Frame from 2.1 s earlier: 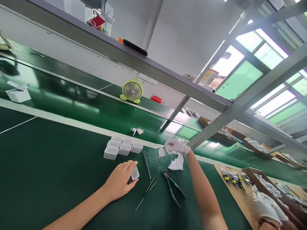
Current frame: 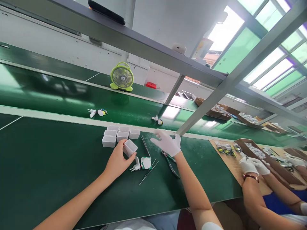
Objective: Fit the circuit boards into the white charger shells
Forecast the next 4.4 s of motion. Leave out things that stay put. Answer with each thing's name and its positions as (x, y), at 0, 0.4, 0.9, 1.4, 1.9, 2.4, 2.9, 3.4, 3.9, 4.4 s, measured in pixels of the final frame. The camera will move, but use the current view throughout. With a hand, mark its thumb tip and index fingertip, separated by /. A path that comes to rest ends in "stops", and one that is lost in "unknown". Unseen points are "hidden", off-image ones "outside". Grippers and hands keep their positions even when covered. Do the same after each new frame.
white charger shell: (130, 148) (130, 148) (130, 149) (127, 150) (140, 166) (139, 169) stops
circuit board with plug cap: (160, 121) (154, 119) (145, 124) (156, 132) (158, 157) (151, 162) (147, 163) stops
left hand: (135, 152)/(129, 142) (132, 151)/(128, 141) (132, 152)/(128, 142) (135, 153)/(127, 142) (143, 179)/(136, 154) (144, 176)/(145, 154) (145, 179)/(145, 154) (145, 180)/(145, 156) stops
right hand: (152, 140)/(152, 132) (152, 123)/(153, 119) (143, 122)/(144, 120) (160, 132)/(154, 123) (167, 166)/(158, 148) (150, 184)/(158, 157) (147, 186)/(155, 157) stops

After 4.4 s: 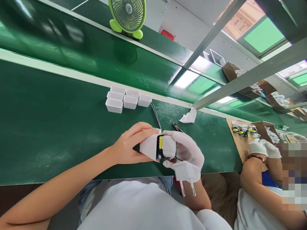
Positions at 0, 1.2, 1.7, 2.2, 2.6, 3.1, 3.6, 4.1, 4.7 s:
white charger shell: (150, 147) (150, 149) (150, 150) (169, 161) (170, 163) (167, 160) (170, 160) (161, 164) (165, 168)
circuit board with plug cap: (166, 148) (166, 151) (164, 152) (175, 164) (179, 165) (173, 162) (175, 159) (173, 164) (168, 176)
left hand: (159, 159)/(161, 133) (159, 162)/(161, 135) (158, 166)/(162, 135) (163, 173)/(173, 148) (170, 170)/(178, 156) (169, 171)/(173, 151) (160, 157)/(165, 146) (160, 175)/(168, 150) (162, 184)/(164, 146)
right hand: (161, 165)/(174, 136) (159, 166)/(174, 140) (159, 174)/(170, 139) (170, 161)/(173, 153) (167, 161)/(168, 154) (169, 162)/(166, 155) (173, 164)/(169, 158) (166, 153)/(155, 144) (164, 166)/(163, 156)

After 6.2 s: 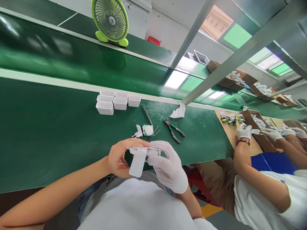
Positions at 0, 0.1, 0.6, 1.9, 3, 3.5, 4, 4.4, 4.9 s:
white charger shell: (152, 153) (153, 153) (155, 152) (45, 56) stops
white charger shell: (105, 108) (105, 108) (105, 108) (125, 118) (145, 154) (145, 155) (144, 155) (149, 159) (137, 127)
circuit board with plug cap: (148, 130) (148, 130) (148, 130) (157, 133) (164, 161) (159, 160) (159, 160) (154, 161) (138, 125)
circuit board with plug cap: (151, 153) (152, 153) (153, 152) (41, 45) stops
left hand: (142, 174)/(144, 148) (143, 172)/(145, 148) (141, 167)/(144, 147) (130, 123)/(120, 105) (146, 170)/(153, 140) (146, 175)/(153, 141) (146, 174)/(153, 141) (143, 178)/(155, 145) (141, 133)/(137, 114)
right hand: (154, 159)/(145, 162) (152, 159)/(142, 161) (150, 156)/(143, 151) (153, 141)/(154, 127) (145, 176)/(160, 149) (153, 181)/(162, 146) (153, 179)/(161, 146) (151, 174)/(159, 144) (139, 131)/(137, 119)

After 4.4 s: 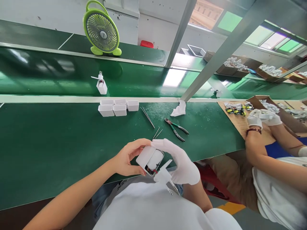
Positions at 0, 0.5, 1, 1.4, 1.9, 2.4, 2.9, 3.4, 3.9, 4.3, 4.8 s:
white charger shell: (149, 160) (135, 132) (133, 132) (126, 135) (133, 134) hidden (103, 153) (130, 151) (135, 109) (142, 87) (131, 73)
circuit board with plug cap: (155, 162) (136, 130) (134, 130) (128, 132) (135, 130) (126, 135) hidden (127, 150) (134, 107) (142, 82) (130, 67)
white charger shell: (106, 111) (106, 111) (106, 111) (106, 111) (106, 111) (106, 111) (106, 111) (106, 111) (106, 111) (103, 110) (120, 120)
left hand: (145, 179)/(154, 146) (142, 136)/(136, 118) (144, 132)/(136, 119) (140, 137)/(138, 118) (127, 129)/(128, 115) (139, 166)/(134, 136) (137, 174)/(132, 132) (116, 191)/(134, 141) (127, 126)/(123, 113) (111, 116)/(109, 109) (123, 121)/(122, 119)
right hand: (153, 174)/(156, 144) (141, 134)/(138, 122) (144, 135)/(139, 124) (143, 134)/(135, 132) (146, 134)/(141, 134) (147, 144)/(140, 136) (146, 152)/(143, 144) (148, 155)/(150, 147) (146, 114)/(150, 105) (147, 89)/(149, 88) (160, 110)/(160, 106)

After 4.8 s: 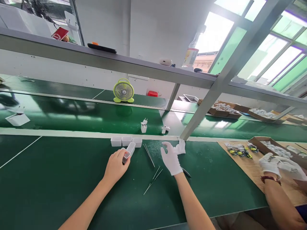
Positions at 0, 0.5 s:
white charger shell: (126, 155) (134, 158)
left hand: (129, 156)/(128, 154) (137, 164)/(136, 161)
right hand: (162, 148)/(162, 144) (153, 158)/(151, 154)

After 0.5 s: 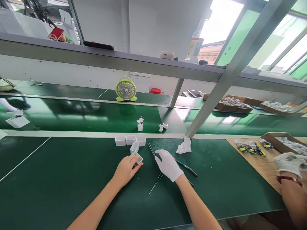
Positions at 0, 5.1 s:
metal tweezers: (152, 151) (164, 151)
left hand: (141, 163)/(140, 160) (134, 149)/(131, 147)
right hand: (157, 157)/(155, 153) (164, 151)/(164, 155)

